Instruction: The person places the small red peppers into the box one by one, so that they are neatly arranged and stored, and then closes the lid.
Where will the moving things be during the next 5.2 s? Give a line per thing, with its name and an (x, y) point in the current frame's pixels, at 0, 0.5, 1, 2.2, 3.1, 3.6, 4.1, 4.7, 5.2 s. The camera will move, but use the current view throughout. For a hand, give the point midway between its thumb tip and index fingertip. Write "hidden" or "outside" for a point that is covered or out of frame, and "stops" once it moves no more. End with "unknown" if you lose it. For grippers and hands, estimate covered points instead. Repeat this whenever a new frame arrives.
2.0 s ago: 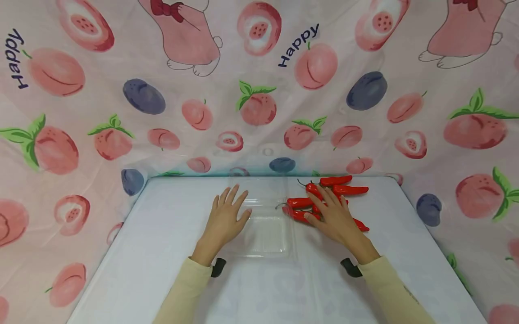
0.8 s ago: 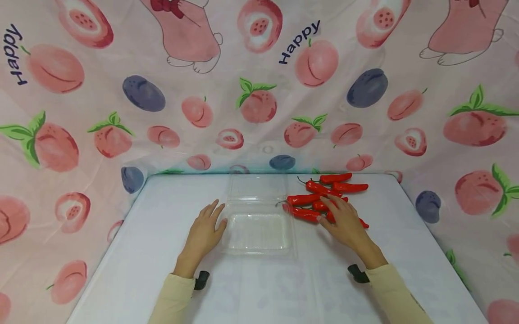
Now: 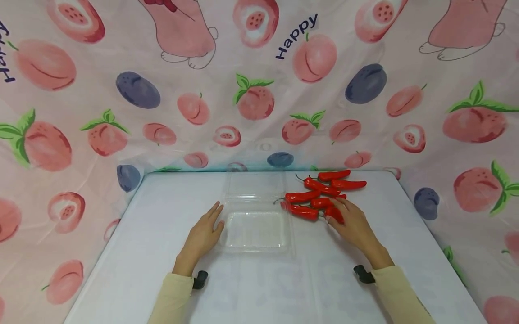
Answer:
red chili pepper: (337, 214) (337, 214) (337, 214) (336, 211) (332, 202) (318, 195) (323, 197) (312, 194) (306, 198)
right hand: (331, 209) (337, 213) (337, 217) (337, 217) (337, 210) (327, 209) (325, 204) (317, 203) (308, 207)

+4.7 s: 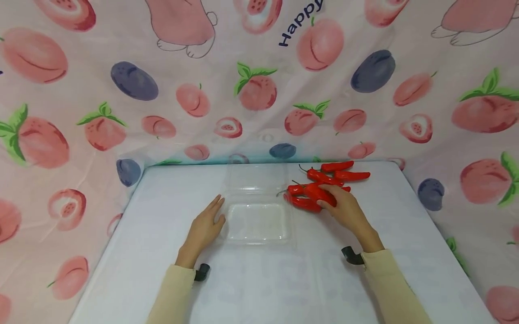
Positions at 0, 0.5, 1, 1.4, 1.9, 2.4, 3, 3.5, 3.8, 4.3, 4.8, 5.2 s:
red chili pepper: (320, 193) (311, 198) (301, 200) (293, 201) (282, 205) (270, 211) (261, 218) (258, 224) (258, 227) (258, 233) stops
right hand: (320, 195) (311, 199) (302, 201) (294, 202) (281, 205) (271, 211) (263, 218) (259, 224) (258, 226) (258, 233) (257, 231) (256, 224)

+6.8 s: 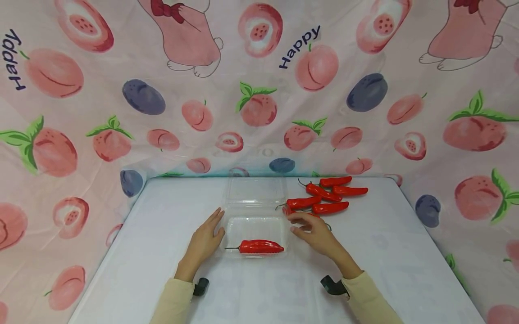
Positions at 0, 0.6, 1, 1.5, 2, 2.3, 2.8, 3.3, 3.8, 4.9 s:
right hand: (290, 223) (311, 211) (319, 206) (329, 202) (330, 202) (327, 205) (325, 208) (325, 210) (325, 212) (322, 209)

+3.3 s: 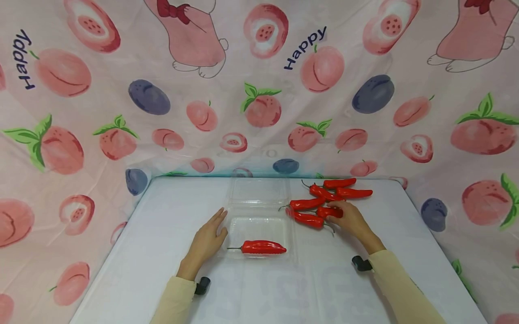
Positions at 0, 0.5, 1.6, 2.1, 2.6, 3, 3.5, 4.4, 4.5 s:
red chili pepper: (330, 212) (330, 213) (328, 211) (323, 212) (316, 215) (308, 218) (301, 223) (280, 226) (278, 226)
right hand: (329, 211) (329, 214) (325, 211) (320, 211) (312, 214) (304, 217) (297, 222) (277, 226) (275, 226)

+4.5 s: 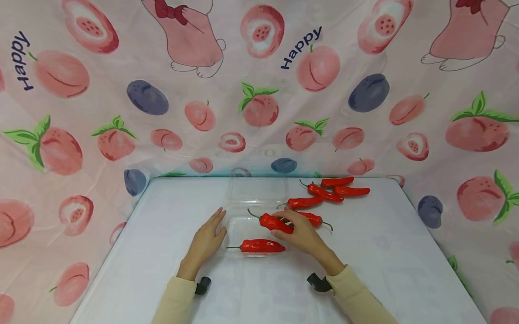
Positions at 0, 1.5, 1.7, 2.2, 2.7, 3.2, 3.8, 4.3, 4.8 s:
red chili pepper: (276, 224) (259, 227) (258, 228) (258, 229) (259, 233) stops
right hand: (273, 224) (259, 228) (257, 229) (257, 230) (258, 231) (259, 224) (264, 222) (274, 219) (285, 219)

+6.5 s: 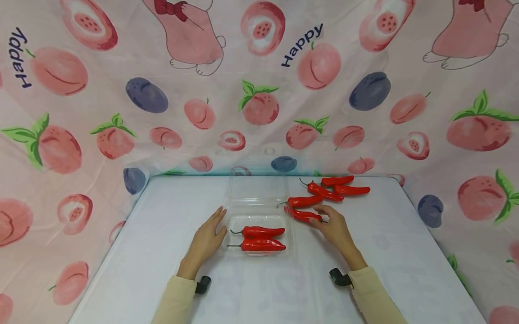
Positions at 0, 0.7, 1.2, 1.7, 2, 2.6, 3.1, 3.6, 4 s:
right hand: (314, 213) (318, 218) (317, 219) (319, 216) (319, 213) (321, 205) (321, 201) (316, 199) (313, 196)

